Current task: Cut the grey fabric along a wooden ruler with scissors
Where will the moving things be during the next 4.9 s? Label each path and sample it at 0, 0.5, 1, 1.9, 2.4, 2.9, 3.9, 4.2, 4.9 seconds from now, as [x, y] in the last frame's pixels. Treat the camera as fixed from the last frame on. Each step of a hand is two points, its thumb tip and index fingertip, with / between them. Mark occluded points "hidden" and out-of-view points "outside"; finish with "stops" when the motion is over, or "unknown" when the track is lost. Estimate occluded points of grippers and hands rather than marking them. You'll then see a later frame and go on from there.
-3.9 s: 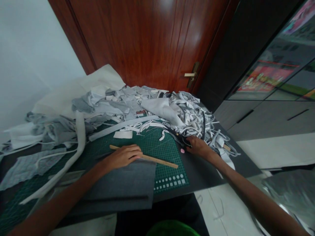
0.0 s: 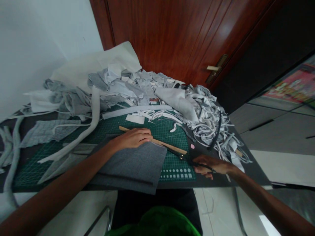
black scissors: hidden [183, 155] [183, 156] [182, 156] [183, 155] [182, 155] [179, 153] [177, 152] [176, 151]

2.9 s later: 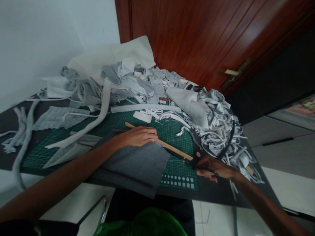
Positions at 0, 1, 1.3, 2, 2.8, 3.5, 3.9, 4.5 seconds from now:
black scissors: [187, 162] [184, 159] [182, 157] [181, 157] [181, 156] [180, 155] stops
right hand: [196, 174]/[208, 175] [192, 172]/[203, 172] [189, 170]/[201, 171] [189, 169]/[201, 170] [189, 169]/[201, 169] [187, 168]/[199, 169] stops

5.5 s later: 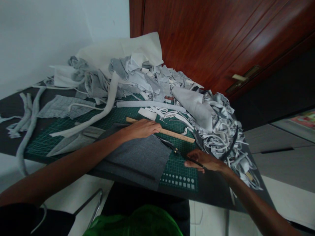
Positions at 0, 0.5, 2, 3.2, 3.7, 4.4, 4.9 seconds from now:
black scissors: [179, 153] [177, 150] [177, 149] [173, 147] [173, 146] [171, 145] [169, 145]
wooden ruler: [160, 130] [161, 131] [149, 124] stops
dark grey fabric piece: [134, 159] [134, 159] [133, 156] [131, 155] [131, 154] stops
right hand: [184, 167]/[195, 166] [181, 164]/[193, 162] [182, 161]/[195, 162] [176, 160]/[190, 159] [177, 160]/[190, 159] [173, 159]/[185, 157] [172, 159]/[185, 158]

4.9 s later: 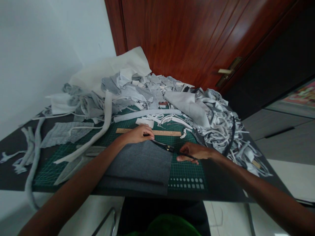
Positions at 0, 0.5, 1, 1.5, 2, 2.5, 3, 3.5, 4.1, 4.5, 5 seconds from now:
black scissors: [171, 149] [171, 148] [170, 148] [171, 148] [170, 148] [167, 147] stops
dark grey fabric piece: [135, 165] [135, 164] [134, 163] [134, 162] [135, 162] [134, 162] [134, 162] [134, 162] [133, 161] [130, 160] [130, 160]
left hand: [155, 138]/[153, 141] [155, 138]/[152, 140] [149, 140]/[150, 138] [144, 138]/[148, 136] [146, 136]/[146, 138] [147, 135]/[146, 138] [147, 135]/[147, 138] [147, 135]/[146, 138] [147, 134]/[147, 137] [135, 138]/[131, 135] [130, 135]/[131, 136]
right hand: [176, 163]/[188, 159] [175, 161]/[187, 158] [175, 161]/[188, 157] [176, 160]/[188, 157] [175, 160]/[188, 159] [171, 159]/[183, 156] [168, 156]/[181, 155] [169, 156]/[182, 154] [170, 159]/[182, 155] [169, 157]/[180, 154] [167, 157]/[179, 153]

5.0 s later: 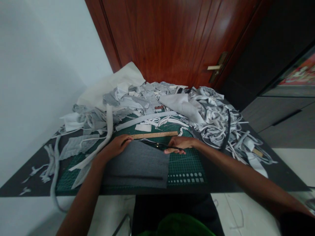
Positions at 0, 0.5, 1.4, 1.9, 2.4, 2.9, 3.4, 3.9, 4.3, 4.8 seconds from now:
black scissors: [161, 146] [160, 146] [159, 146] [157, 145] [157, 144] [156, 144] [156, 145] [155, 144] [153, 144] [153, 144]
right hand: [163, 156]/[175, 151] [162, 155]/[175, 151] [161, 154]/[173, 149] [158, 151]/[171, 148] [159, 150]/[170, 147] [159, 152]/[171, 148] [160, 152]/[171, 148] [157, 151]/[168, 148] [155, 149]/[166, 147] [154, 151]/[166, 147]

